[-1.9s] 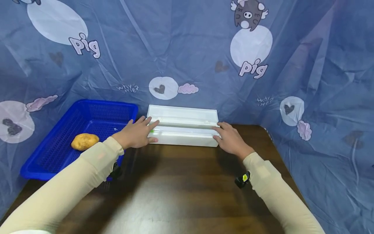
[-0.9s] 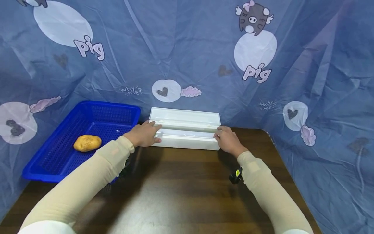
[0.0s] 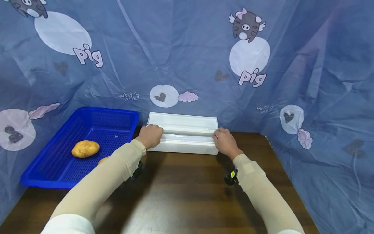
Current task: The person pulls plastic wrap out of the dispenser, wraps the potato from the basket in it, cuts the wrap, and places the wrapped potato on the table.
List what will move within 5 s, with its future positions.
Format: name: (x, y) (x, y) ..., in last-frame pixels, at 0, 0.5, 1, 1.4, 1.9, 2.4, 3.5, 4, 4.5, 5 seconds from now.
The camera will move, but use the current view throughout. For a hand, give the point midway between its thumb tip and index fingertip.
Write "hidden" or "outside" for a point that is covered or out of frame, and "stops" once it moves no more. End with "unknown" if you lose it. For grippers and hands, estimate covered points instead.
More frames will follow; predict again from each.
left hand: (158, 135) (157, 133) (155, 132) (155, 132) (155, 131) (153, 130) (150, 128) (150, 128) (152, 131) (154, 133)

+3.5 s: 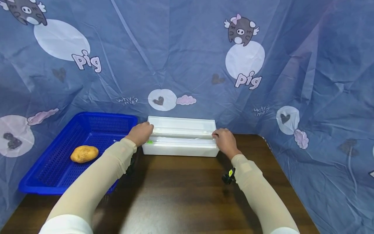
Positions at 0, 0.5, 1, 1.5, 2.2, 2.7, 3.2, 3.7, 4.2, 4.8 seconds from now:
left hand: (149, 131) (148, 131) (151, 134) (153, 136) (149, 133) (149, 128) (149, 127) (148, 126) (148, 124) (148, 121)
right hand: (210, 134) (210, 134) (210, 134) (210, 134) (210, 134) (211, 132) (212, 130) (212, 129) (212, 128) (213, 126)

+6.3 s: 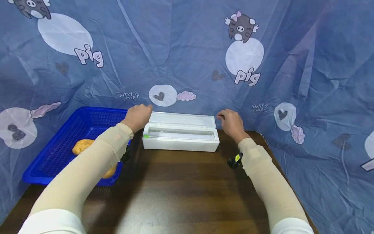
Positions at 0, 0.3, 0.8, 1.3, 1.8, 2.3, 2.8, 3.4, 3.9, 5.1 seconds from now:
clear plastic wrap: (184, 122) (184, 122) (184, 121) (184, 120) (184, 119) (184, 118) (184, 118) (184, 117) stops
left hand: (147, 114) (147, 113) (148, 111) (148, 109) (147, 108) (147, 107) (147, 104) (147, 103) (147, 102) (145, 98)
right hand: (214, 117) (215, 116) (216, 115) (216, 113) (217, 112) (217, 111) (218, 109) (218, 108) (219, 107) (221, 103)

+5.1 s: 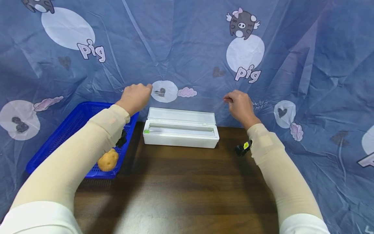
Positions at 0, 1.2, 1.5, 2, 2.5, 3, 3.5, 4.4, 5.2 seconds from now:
clear plastic wrap: (185, 110) (184, 108) (184, 108) (184, 108) (184, 107) (185, 105) (185, 103) (186, 102) (186, 100)
left hand: (147, 94) (145, 91) (144, 90) (144, 88) (144, 86) (145, 84) (145, 82) (144, 77) (143, 73)
right hand: (221, 100) (221, 96) (222, 96) (223, 94) (224, 92) (224, 91) (226, 89) (228, 84) (230, 81)

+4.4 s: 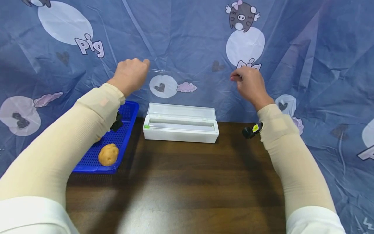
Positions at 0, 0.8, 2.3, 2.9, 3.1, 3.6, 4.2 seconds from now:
clear plastic wrap: (185, 97) (186, 95) (185, 91) (186, 92) (186, 93) (186, 107) (183, 137)
left hand: (143, 72) (141, 68) (137, 63) (135, 64) (135, 67) (131, 93) (126, 139)
right hand: (228, 79) (230, 75) (232, 71) (234, 71) (235, 73) (239, 94) (235, 147)

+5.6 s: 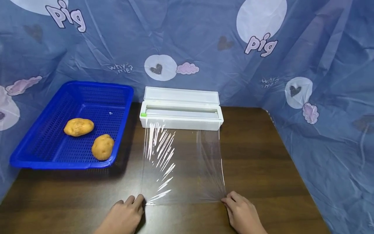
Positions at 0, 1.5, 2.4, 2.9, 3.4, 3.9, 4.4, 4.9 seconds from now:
yellow potato: (103, 147) (103, 147) (104, 145) (104, 135) (109, 112) (159, 134) (181, 160) (187, 169)
left hand: (139, 204) (110, 146) (111, 142) (111, 134) (117, 114) (161, 138) (182, 162) (187, 170)
right hand: (219, 196) (221, 182) (225, 183) (224, 182) (223, 183) (220, 182) (215, 182) (212, 181)

